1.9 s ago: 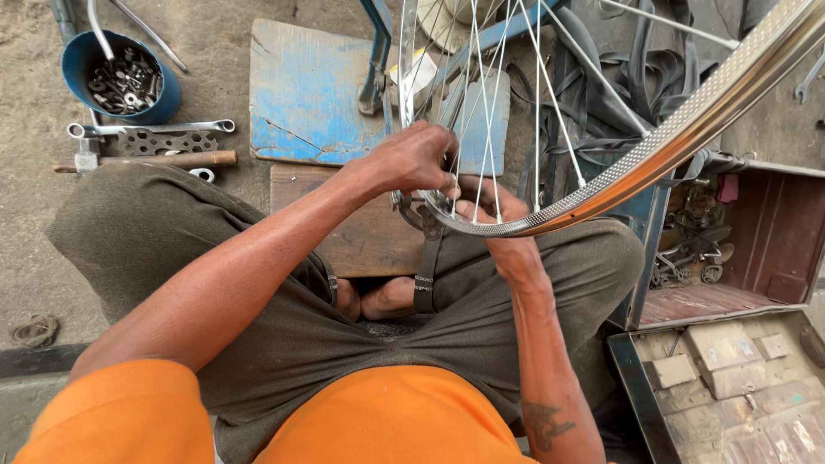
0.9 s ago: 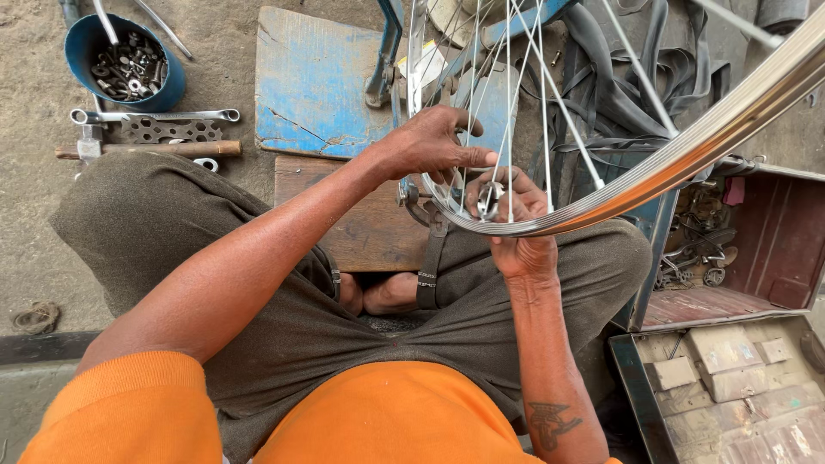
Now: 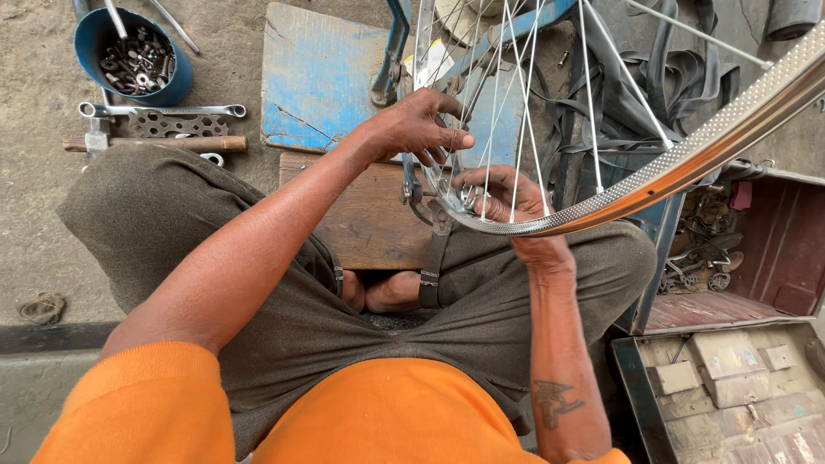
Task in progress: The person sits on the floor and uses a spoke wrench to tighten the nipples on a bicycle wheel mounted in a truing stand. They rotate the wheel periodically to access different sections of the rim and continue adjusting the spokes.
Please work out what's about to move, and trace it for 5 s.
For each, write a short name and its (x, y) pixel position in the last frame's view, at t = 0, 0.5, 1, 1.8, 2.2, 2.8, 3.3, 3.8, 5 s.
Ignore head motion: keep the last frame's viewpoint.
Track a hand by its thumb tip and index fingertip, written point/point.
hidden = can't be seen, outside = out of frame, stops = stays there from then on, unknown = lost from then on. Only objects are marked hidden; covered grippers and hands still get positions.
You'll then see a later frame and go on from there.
chrome spoked bicycle wheel: (561, 84) (558, 86) (557, 89) (563, 92) (566, 89) (567, 85) (595, 24) outside (555, 93)
small round metal spoke wrench: (474, 198) (506, 189) (470, 175) (447, 181) (453, 184) (466, 206) (464, 201) (468, 195) (516, 192)
left hand: (469, 142)/(456, 111) (471, 144)/(464, 120) (480, 151)/(470, 136) (449, 167)/(455, 168) (455, 172)/(459, 168) (468, 185)/(455, 165) (479, 180)/(466, 170) (469, 194)/(486, 178) (468, 126)/(456, 85)
right hand: (476, 205)/(471, 182) (513, 189)/(513, 172) (473, 165)/(479, 156) (457, 173)/(458, 163) (456, 177)/(464, 169) (484, 191)/(470, 184) (485, 192)/(466, 184) (485, 204)/(470, 182) (535, 183)/(529, 171)

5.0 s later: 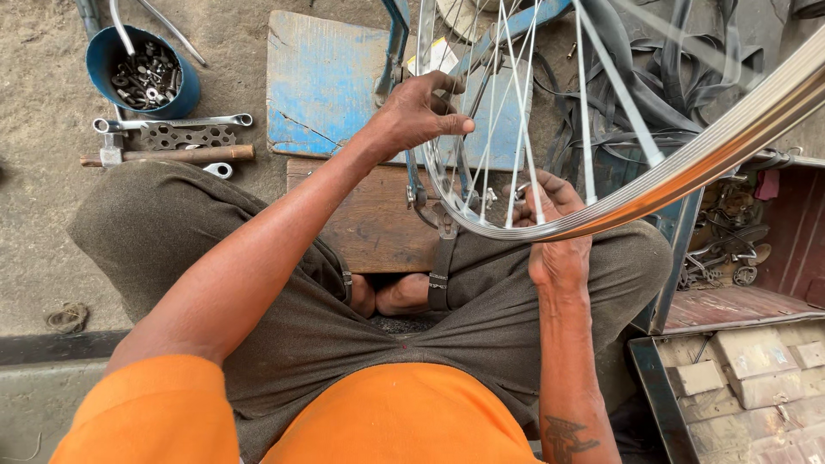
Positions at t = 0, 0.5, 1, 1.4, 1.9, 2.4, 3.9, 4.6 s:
chrome spoked bicycle wheel: (561, 90) (566, 87) (548, 83) (553, 85) (552, 79) (580, 46) stops
small round metal spoke wrench: (520, 196) (520, 203) (522, 200) (521, 202) (532, 206) (542, 229) hidden hidden
left hand: (469, 129)/(457, 87) (462, 131)/(444, 87) (565, 96)/(500, 151) (491, 132)/(437, 144) (433, 54)/(423, 82) (365, 19)/(380, 29) (571, 261)/(567, 236) (562, 294)/(568, 267)
right hand: (538, 186)/(532, 173) (525, 201)/(523, 185) (525, 199)/(526, 183) (522, 200)/(522, 186) (558, 194)/(546, 186) (569, 223)/(558, 206) (705, 264)/(704, 255) (590, 256)/(577, 252)

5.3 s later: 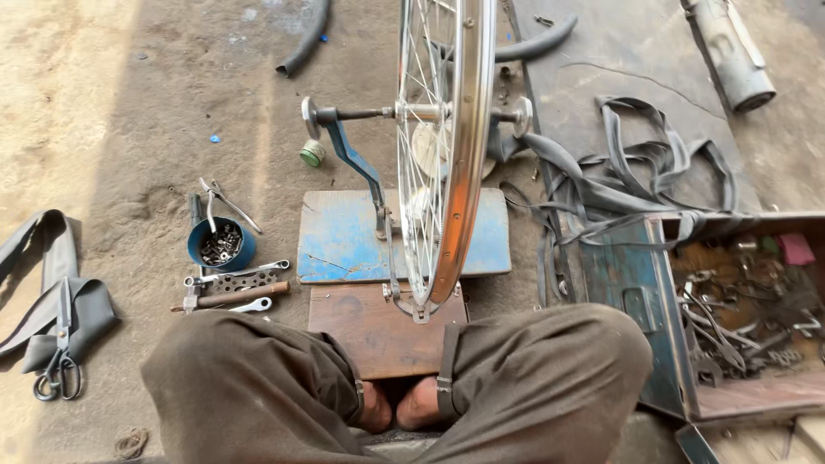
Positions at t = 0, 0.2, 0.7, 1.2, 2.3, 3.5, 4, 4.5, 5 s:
blue truing stand with flat base: (402, 235) (402, 235) (402, 235) (402, 235) (402, 235) (388, 216) (388, 213) stops
left hand: (187, 290)/(209, 286) (195, 293)/(220, 287) (69, 281)/(160, 265) (128, 256)/(183, 258) (220, 194)/(225, 178) (324, 84)/(304, 80) (329, 83)/(311, 86) (329, 79)/(310, 79) (314, 127)/(290, 93)
right hand: (574, 308)/(561, 309) (581, 294)/(567, 295) (657, 280)/(635, 272) (646, 280)/(637, 275) (641, 323)/(651, 309) (460, 244)/(452, 252) (457, 252)/(456, 258) (456, 251)/(453, 253) (470, 212)/(470, 214)

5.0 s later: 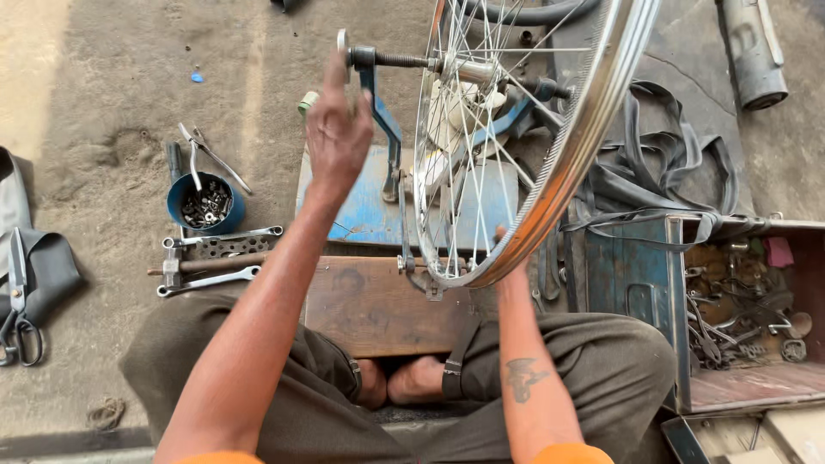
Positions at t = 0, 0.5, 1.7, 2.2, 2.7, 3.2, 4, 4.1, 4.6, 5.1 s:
chrome spoked bicycle wheel: (516, 110) (534, 143) (523, 162) (523, 162) (528, 157) (529, 159) (527, 163) (528, 163) stops
small round metal spoke wrench: hidden hidden (488, 315) (471, 258) (473, 253) (452, 238) (438, 257) (439, 260) (435, 261) (442, 264)
left hand: (361, 104)/(338, 60) (410, 203)/(402, 193) (405, 181)/(430, 195) (417, 189)/(440, 200) (453, 221)/(435, 180) (449, 221)/(437, 188) (450, 209)/(435, 191) (450, 219)/(432, 215) (446, 244)/(444, 236) (453, 245)/(448, 235)
right hand: (497, 212)/(496, 214) (522, 248)/(520, 238) (484, 290)/(480, 286) (477, 265)/(482, 244) (479, 258)/(484, 237) (461, 240)/(462, 222) (444, 255)/(446, 245) (443, 256)/(445, 247) (451, 254)/(443, 254) (458, 252)/(449, 255)

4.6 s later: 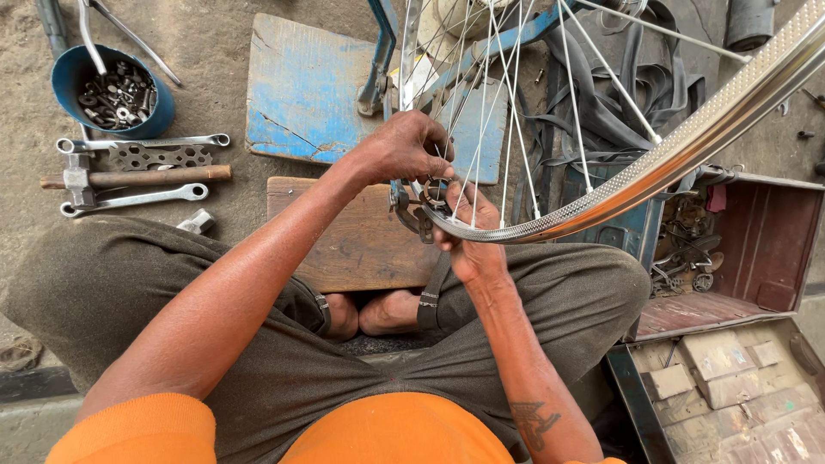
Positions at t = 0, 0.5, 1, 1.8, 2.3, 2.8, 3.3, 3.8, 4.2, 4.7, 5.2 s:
chrome spoked bicycle wheel: (554, 90) (554, 93) (557, 88) (550, 73) (554, 50) (548, 71) (548, 66) (546, 70) (547, 68) (503, 16) (568, 27)
small round metal spoke wrench: (436, 193) (442, 198) (443, 193) (448, 198) (453, 164) (469, 179) (439, 166) (437, 178) (442, 179) hidden hidden
left hand: (448, 174)/(444, 162) (454, 175)/(446, 162) (438, 198)/(453, 177) (452, 150)/(448, 143) (456, 148)/(458, 126) (461, 148)/(452, 134) (445, 124)/(440, 149) (441, 163)/(446, 156) (440, 163)/(445, 145) (452, 153)/(456, 137) (442, 128)/(436, 136)
right hand: (457, 188)/(444, 185) (463, 185)/(451, 188) (453, 194)/(446, 176) (449, 204)/(446, 184) (464, 187)/(456, 170) (475, 183)/(474, 166) (444, 170)/(448, 162) (441, 170)/(448, 162) (443, 176)/(461, 135) (450, 171)/(444, 132) (463, 181)/(470, 158)

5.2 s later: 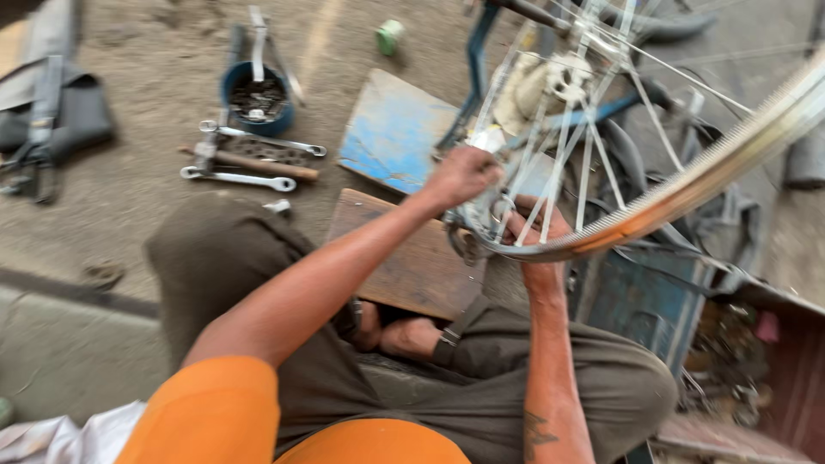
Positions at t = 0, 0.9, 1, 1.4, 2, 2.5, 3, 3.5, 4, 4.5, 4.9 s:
chrome spoked bicycle wheel: (625, 116) (610, 148) (606, 150) (595, 146) (595, 146) (595, 146) (595, 146) (595, 146) (595, 146) (590, 134) (594, 141)
small round metal spoke wrench: hidden hidden hidden hidden hidden hidden hidden hidden hidden (703, 237) (793, 178)
left hand: (500, 173)/(492, 179) (459, 180)/(438, 179) (461, 194)/(443, 199) (462, 190)/(451, 196) (455, 183)/(459, 213) stops
right hand: (511, 216)/(521, 199) outside outside (500, 277)/(500, 275) (477, 288)/(477, 273) (482, 283)/(480, 272) (517, 278)/(517, 267) (539, 268)/(540, 259) (591, 248)/(581, 245) (748, 201)/(707, 199) (798, 182)/(764, 177)

